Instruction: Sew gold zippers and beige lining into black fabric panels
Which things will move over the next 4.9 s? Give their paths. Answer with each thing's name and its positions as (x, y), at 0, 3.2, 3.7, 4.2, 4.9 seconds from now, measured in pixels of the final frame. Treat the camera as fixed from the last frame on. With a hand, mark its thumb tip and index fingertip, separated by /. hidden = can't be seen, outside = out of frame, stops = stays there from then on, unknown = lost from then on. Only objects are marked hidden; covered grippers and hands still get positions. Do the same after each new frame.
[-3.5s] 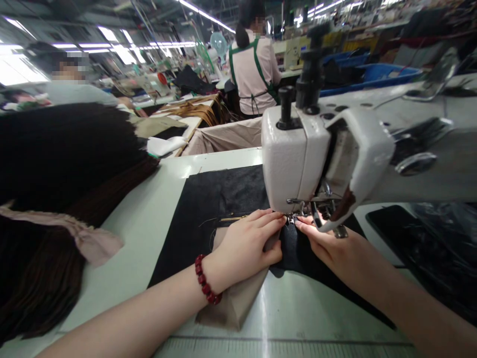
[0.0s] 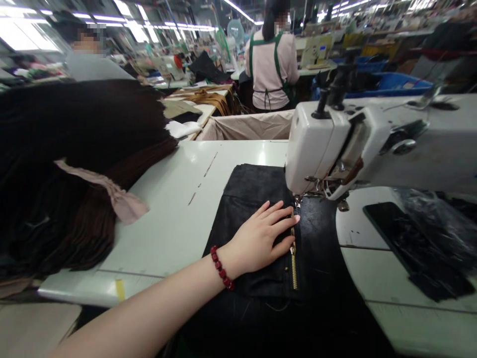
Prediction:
black fabric panel with gold zipper and beige lining: (287, 259) (286, 250) (283, 233) (284, 258) (282, 269)
left hand: (295, 240)/(301, 222) (293, 242)/(300, 219) (252, 251)/(261, 218) (252, 243)/(262, 221) (239, 276)/(256, 257)

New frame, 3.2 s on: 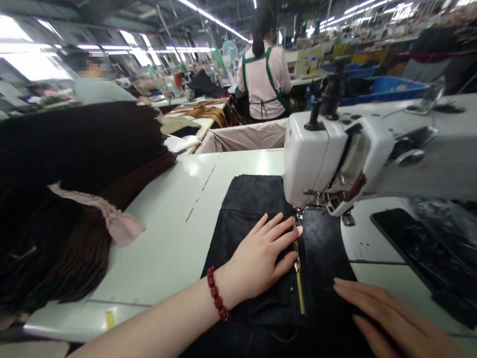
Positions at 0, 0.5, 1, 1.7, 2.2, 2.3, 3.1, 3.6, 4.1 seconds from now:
black fabric panel with gold zipper and beige lining: (291, 268) (286, 248) (290, 279) (288, 292) (290, 298) (288, 293) (288, 291) (289, 297) (293, 301)
left hand: (298, 259)/(304, 232) (254, 270)/(262, 233) (253, 262)/(263, 236) (240, 301)/(258, 278) (233, 282)/(253, 257) (231, 280)/(251, 254) (217, 288)/(238, 271) (227, 313)/(237, 285) (294, 304)/(288, 296)

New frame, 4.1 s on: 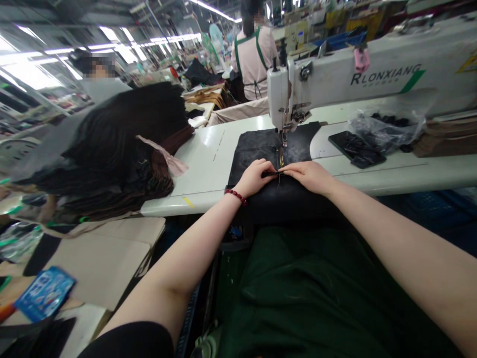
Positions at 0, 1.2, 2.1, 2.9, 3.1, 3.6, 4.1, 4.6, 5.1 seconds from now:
left hand: (277, 177)/(274, 175) (281, 173)/(278, 172) (280, 173)/(278, 173) (281, 169)/(281, 168) (281, 170)/(281, 169) (283, 176)/(283, 177) stops
right hand: (286, 172)/(278, 172) (281, 172)/(280, 171) (285, 173)/(280, 172) (286, 174)/(282, 162) (293, 169)/(288, 166) (289, 171)/(286, 174) (302, 175)/(292, 173) (297, 177)/(293, 174) (290, 173)/(288, 173)

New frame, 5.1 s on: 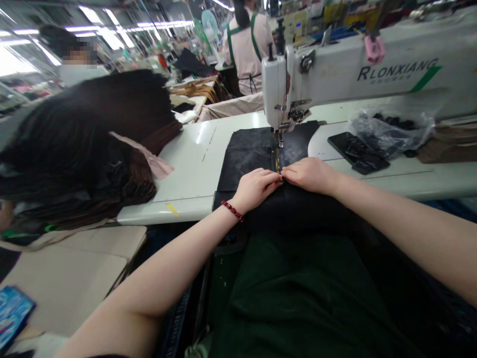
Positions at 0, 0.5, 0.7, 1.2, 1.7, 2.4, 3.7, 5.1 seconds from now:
pink thread snips: (373, 48) (373, 48) (373, 48) (373, 48) (373, 48) (373, 48) (373, 48) (300, 189)
left hand: (282, 184)/(281, 183) (279, 195)/(286, 186) (270, 194)/(282, 184) (220, 198)/(232, 181) (218, 204)/(229, 184) (267, 192)/(286, 184) (261, 191)/(285, 183) (283, 185)/(286, 184)
right hand: (287, 178)/(284, 177) (294, 188)/(287, 184) (291, 190)/(282, 188) (292, 191)/(284, 191) (294, 194)/(284, 191) (299, 195)/(284, 188) (381, 128)/(369, 149) (297, 189)/(310, 193)

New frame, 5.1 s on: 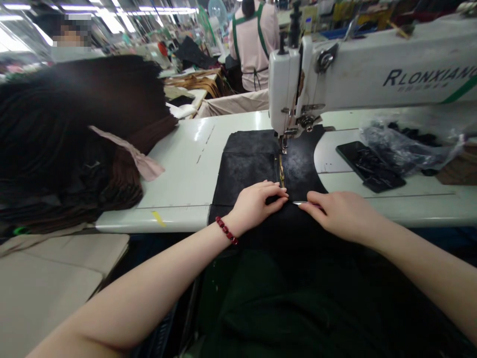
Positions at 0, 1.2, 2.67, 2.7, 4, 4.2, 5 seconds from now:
pink thread snips: (304, 204) (314, 198) (295, 210) stops
left hand: (286, 200)/(289, 198) (269, 208)/(293, 201) (273, 201)/(291, 198) (273, 201)/(291, 198) (272, 201)/(291, 199) stops
right hand: (302, 206)/(316, 210) (309, 200)/(324, 205) (293, 208)/(300, 215) (294, 208)/(301, 215) (291, 210)/(299, 221) (291, 208)/(298, 218) (292, 209)/(298, 216)

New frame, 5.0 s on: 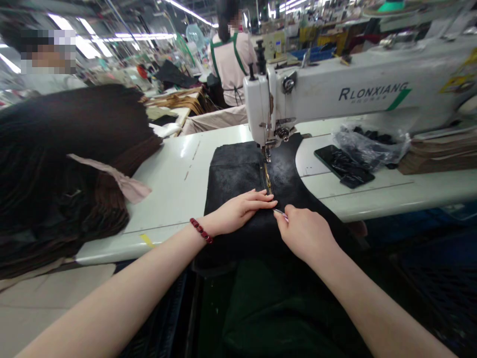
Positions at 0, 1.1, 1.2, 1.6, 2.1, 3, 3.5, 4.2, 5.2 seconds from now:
black fabric panel with gold zipper and beige lining: (259, 194) (261, 190) (260, 192) (259, 190) (258, 194) (260, 189) (260, 189) (258, 183) (254, 170)
pink thread snips: (282, 215) (361, 74) (361, 74) (361, 74) (361, 74) (361, 74) (361, 74) hidden hidden
left hand: (259, 209)/(279, 205) (258, 208)/(279, 205) (257, 209)/(280, 205) (259, 209)/(272, 204) (222, 215)/(226, 177) (245, 186)/(250, 173) (265, 196)/(271, 178) (262, 180)/(268, 164) (250, 168)/(263, 162)
right hand: (281, 213)/(288, 220) (410, 70)/(367, 101) (357, 133)/(344, 141) (293, 217)/(276, 205) (295, 220)/(276, 208) (292, 215)/(274, 206) (289, 211)/(271, 200) (282, 189)/(268, 183) (280, 168)/(270, 163)

